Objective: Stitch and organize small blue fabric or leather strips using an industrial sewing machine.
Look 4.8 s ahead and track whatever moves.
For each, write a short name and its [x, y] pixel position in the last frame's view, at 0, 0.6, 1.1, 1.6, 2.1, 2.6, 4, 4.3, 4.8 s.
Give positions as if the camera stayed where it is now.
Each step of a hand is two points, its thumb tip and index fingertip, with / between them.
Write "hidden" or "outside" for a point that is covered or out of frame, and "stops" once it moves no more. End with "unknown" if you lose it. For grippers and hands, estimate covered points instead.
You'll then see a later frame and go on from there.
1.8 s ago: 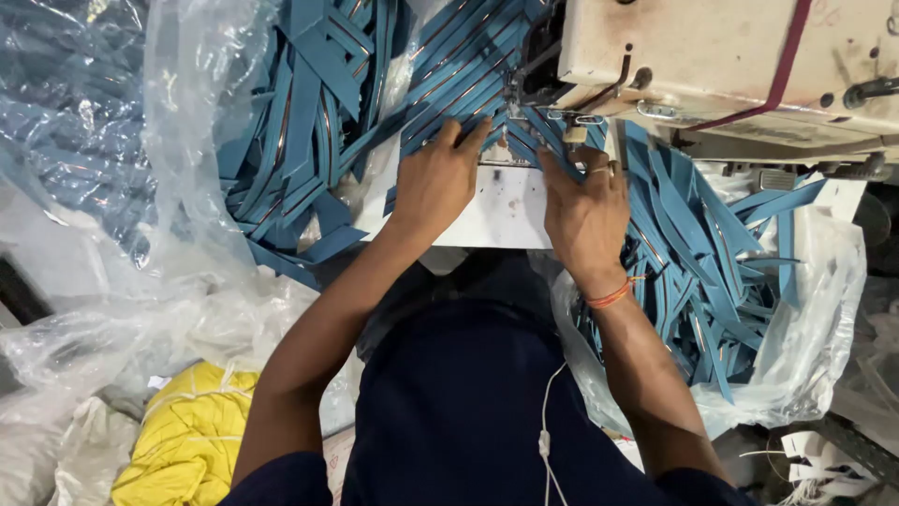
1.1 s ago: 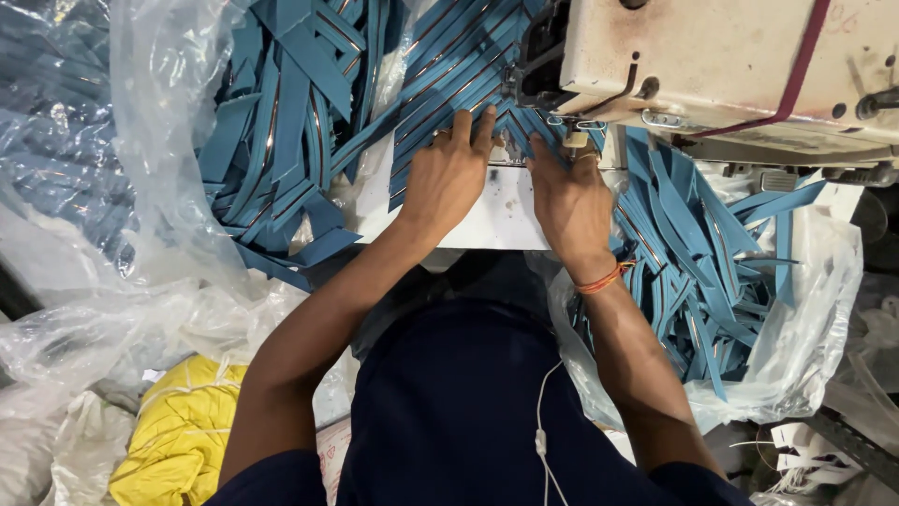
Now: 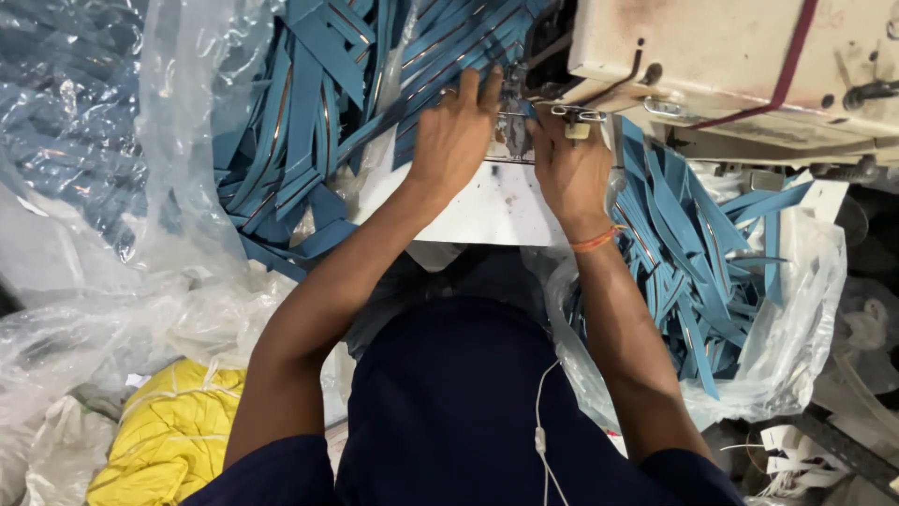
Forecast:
chain of stitched blue strips: [466, 35] [471, 55] [471, 55] [471, 55] [471, 55] [466, 35] [469, 60] stops
blue strip: [438, 119] [449, 144] hidden hidden hidden hidden hidden hidden hidden
blue strip: [545, 119] [563, 157] [563, 157] hidden hidden hidden hidden hidden hidden
blue strip: hidden [345, 35] [425, 136] [437, 137] [436, 134] [440, 112] [461, 123] [461, 123] hidden
blue strip: hidden [676, 178] [649, 173] [543, 131] [538, 138] [547, 126] [563, 145] hidden hidden
blue strip: hidden hidden hidden hidden hidden hidden [336, 107] [365, 101] [420, 168]
blue strip: hidden hidden hidden hidden hidden hidden [672, 183] [541, 150] [547, 151]
left hand: [477, 115]/[491, 69] [315, 72]/[334, 56] [486, 167]/[490, 125] [468, 146]/[481, 115] [465, 146]/[479, 112] [473, 123]/[480, 96] [369, 127]/[363, 123] [364, 115]/[362, 84] [464, 151]/[483, 117]
right hand: [541, 125]/[541, 102] [673, 194]/[676, 184] [656, 180]/[667, 175] [517, 146]/[526, 137] [517, 155]/[519, 132] [520, 137]/[521, 114] [676, 193]/[680, 185] [544, 164]/[545, 148] [514, 161]/[523, 138]

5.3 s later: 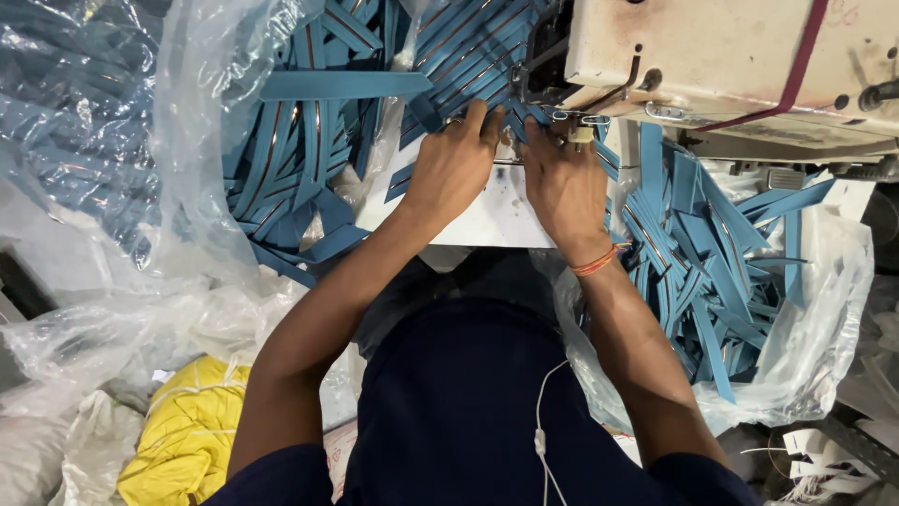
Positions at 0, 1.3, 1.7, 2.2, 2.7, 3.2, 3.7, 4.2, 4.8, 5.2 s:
chain of stitched blue strips: [475, 51] [475, 51] [475, 51] [475, 51] [459, 50] [472, 38] [478, 82] stops
blue strip: [428, 157] [453, 145] hidden hidden hidden hidden hidden hidden hidden hidden
blue strip: hidden [378, 66] [444, 161] [434, 163] [433, 156] [444, 141] [458, 148] [458, 148] hidden hidden
blue strip: [652, 162] [649, 155] [608, 148] [559, 130] [555, 123] [568, 115] [570, 152] [570, 152] hidden hidden
blue strip: hidden hidden hidden hidden hidden hidden [352, 81] [373, 131] [431, 160] [433, 149]
blue strip: hidden hidden hidden hidden hidden hidden [693, 168] [695, 192] [558, 150] [556, 132]
left hand: [484, 136]/[491, 109] [371, 80]/[379, 40] [442, 164]/[488, 127] [462, 164]/[489, 113] [464, 147]/[484, 96] [468, 131]/[493, 78] [343, 82]/[293, 63] [382, 145]/[374, 106] [490, 149]/[492, 109] [479, 140]/[492, 105]
right hand: [525, 152]/[531, 123] [634, 164]/[668, 139] [588, 177]/[585, 152] [524, 154]/[531, 124] [519, 138]/[523, 109] [530, 119]/[532, 117] [667, 184]/[672, 175] [691, 210]/[704, 194] [529, 155]/[538, 121] [522, 145]/[527, 113]

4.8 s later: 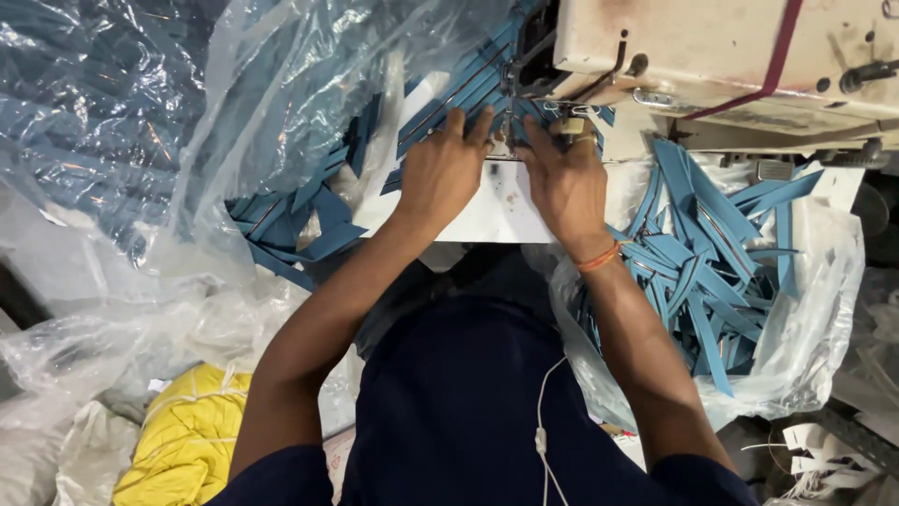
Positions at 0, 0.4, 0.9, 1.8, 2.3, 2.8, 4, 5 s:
clear plastic bag of blue strips: [197, 112] [197, 112] [197, 112] [197, 112] [197, 112] [197, 112] [197, 112] [140, 151]
chain of stitched blue strips: [471, 73] [471, 73] [477, 49] [485, 83] [485, 83] [485, 83] [494, 60] [468, 11]
blue strip: [428, 157] [429, 147] [427, 132] [462, 132] hidden hidden hidden hidden
blue strip: [551, 141] [548, 124] [548, 108] [560, 138] [560, 138] hidden hidden hidden
blue strip: hidden hidden hidden hidden [428, 125] [440, 116] [439, 127] [408, 167]
blue strip: hidden hidden hidden [682, 187] [616, 167] [550, 132] [556, 124] [545, 178]
left hand: [485, 146]/[486, 108] [474, 138]/[486, 104] [472, 125]/[485, 85] [392, 123]/[374, 87] [432, 142]/[423, 111] [473, 144]/[479, 126] [487, 138]/[486, 97] [342, 97]/[333, 50]
right hand: [523, 151]/[530, 117] [516, 142]/[520, 111] [519, 124]/[517, 96] [681, 207]/[696, 179] [641, 201]/[634, 160] [534, 162]/[534, 134] [528, 143]/[521, 116] [405, 143]/[408, 78]

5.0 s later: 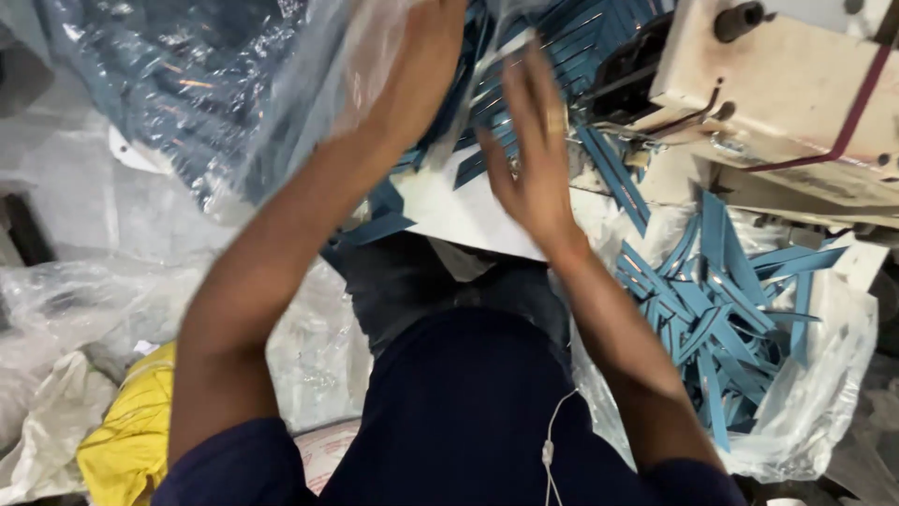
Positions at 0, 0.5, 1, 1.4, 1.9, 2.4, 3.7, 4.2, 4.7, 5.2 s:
clear plastic bag of blue strips: [288, 84] [237, 97] [238, 63] [250, 51] [256, 73] [231, 83] [292, 93] stops
blue strip: hidden hidden hidden hidden hidden hidden [407, 169] [527, 263] [510, 189] [500, 184]
blue strip: hidden hidden hidden hidden hidden hidden [465, 276] [652, 307] [614, 241] [596, 206]
left hand: [444, 84]/[446, 42] [192, 18]/[199, 3] [226, 36]/[214, 9] [187, 50]/[185, 34] [255, 125]/[213, 98] [213, 121]/[199, 95] [438, 201]/[436, 181] [520, 260]/[522, 253] [529, 183]/[528, 173] [524, 196]/[542, 165]
right hand: [491, 131]/[515, 71] outside outside outside outside [385, 61]/outside [516, 297]/[498, 276] [648, 316]/[665, 303] [605, 249]/[622, 232] [565, 211]/[573, 187]

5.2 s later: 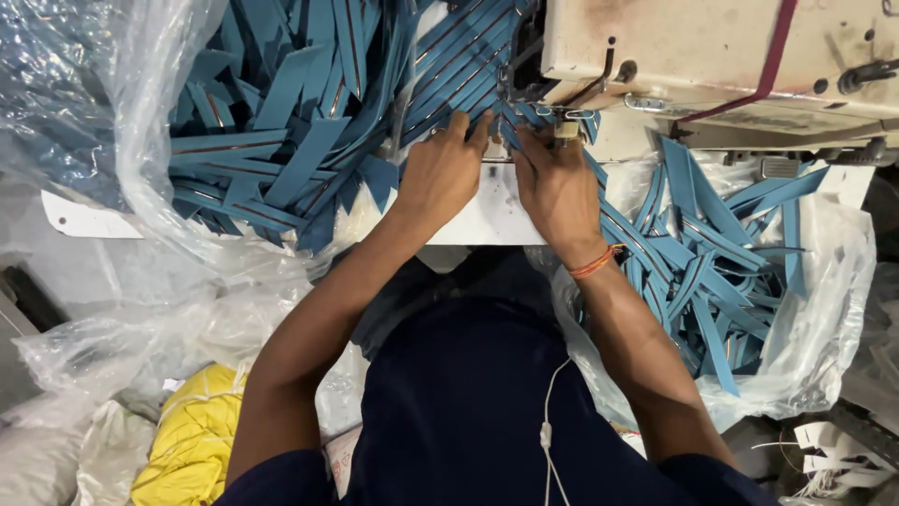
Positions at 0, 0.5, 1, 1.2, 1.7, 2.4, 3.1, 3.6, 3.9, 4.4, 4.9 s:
chain of stitched blue strips: [457, 59] [457, 59] [453, 33] [457, 22] [456, 39] [456, 39] [456, 39] [463, 32] [463, 23] [452, 42] [452, 42]
blue strip: [442, 145] [442, 136] [444, 124] [448, 113] [449, 115] hidden hidden hidden hidden hidden hidden
blue strip: [551, 148] [550, 135] [547, 123] [550, 115] [546, 142] hidden hidden hidden hidden hidden hidden
blue strip: hidden hidden hidden hidden [346, 123] [424, 161] [432, 151] [428, 143] [427, 135] [414, 109] [456, 131]
blue strip: hidden hidden hidden hidden [609, 208] [506, 149] [555, 129] [534, 115] [529, 105] [535, 138] [535, 138]
left hand: [473, 152]/[486, 113] [476, 141]/[487, 101] [477, 131]/[489, 82] [479, 119]/[493, 70] [378, 137]/[369, 96] [480, 147]/[473, 130] [478, 144]/[471, 112] [480, 131]/[479, 89] [479, 126]/[483, 77] [447, 111]/[445, 71] [403, 101]/[393, 79]
right hand: [517, 160]/[521, 131] [516, 145]/[517, 117] [515, 126]/[519, 101] [520, 115]/[521, 101] [595, 205]/[608, 183] [526, 156]/[532, 132] [515, 142]/[519, 116] [512, 131]/[516, 105] [515, 119]/[517, 105] [561, 129]/[566, 117] [684, 191]/[690, 166]

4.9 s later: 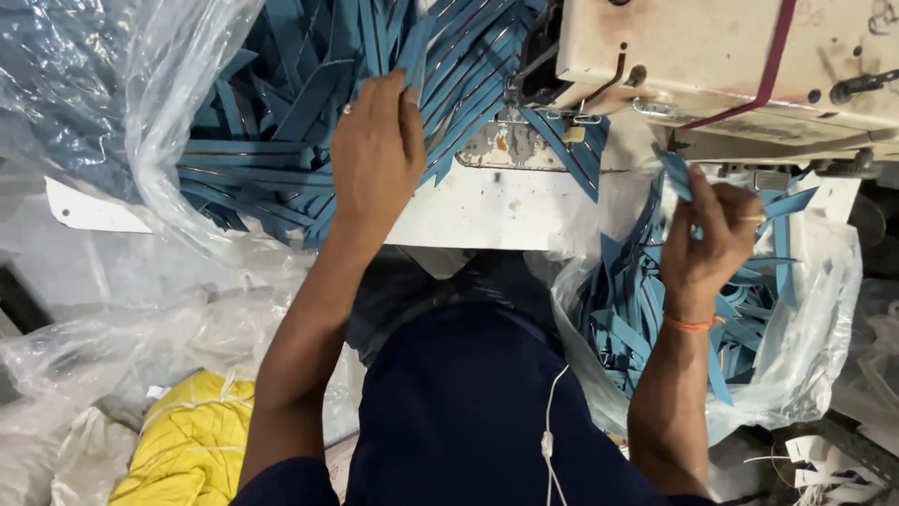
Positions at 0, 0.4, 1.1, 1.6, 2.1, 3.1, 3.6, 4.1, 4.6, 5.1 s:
chain of stitched blue strips: [471, 59] [471, 59] [471, 59] [469, 35] [463, 29] [481, 59] [481, 59] [481, 59] [478, 43] [476, 32]
blue strip: [412, 67] [440, 144] [435, 159] [436, 146] [434, 125] [469, 138] hidden hidden hidden hidden
blue strip: [680, 180] [553, 144] [552, 139] [551, 126] [552, 112] [576, 153] hidden hidden hidden hidden
blue strip: hidden hidden hidden hidden hidden [400, 43] [438, 147] [435, 150] [436, 135] [435, 120]
blue strip: hidden hidden hidden hidden hidden [615, 189] [545, 156] [542, 136] [548, 122] [553, 112]
left hand: [413, 102]/[404, 80] [465, 147]/[487, 109] [485, 145]/[491, 102] [486, 134]/[492, 87] [475, 110]/[487, 62] [426, 59]/[416, 52] [477, 146]/[486, 117] [477, 144]/[487, 103] [481, 129]/[489, 87] [481, 117]/[487, 66]
right hand: [680, 200]/[687, 175] [532, 163]/[536, 124] [526, 152]/[528, 122] [527, 139]/[527, 108] [532, 120]/[531, 104] [612, 211]/[622, 187] [527, 165]/[538, 141] [520, 150]/[525, 125] [521, 133]/[521, 108] [522, 118]/[528, 106]

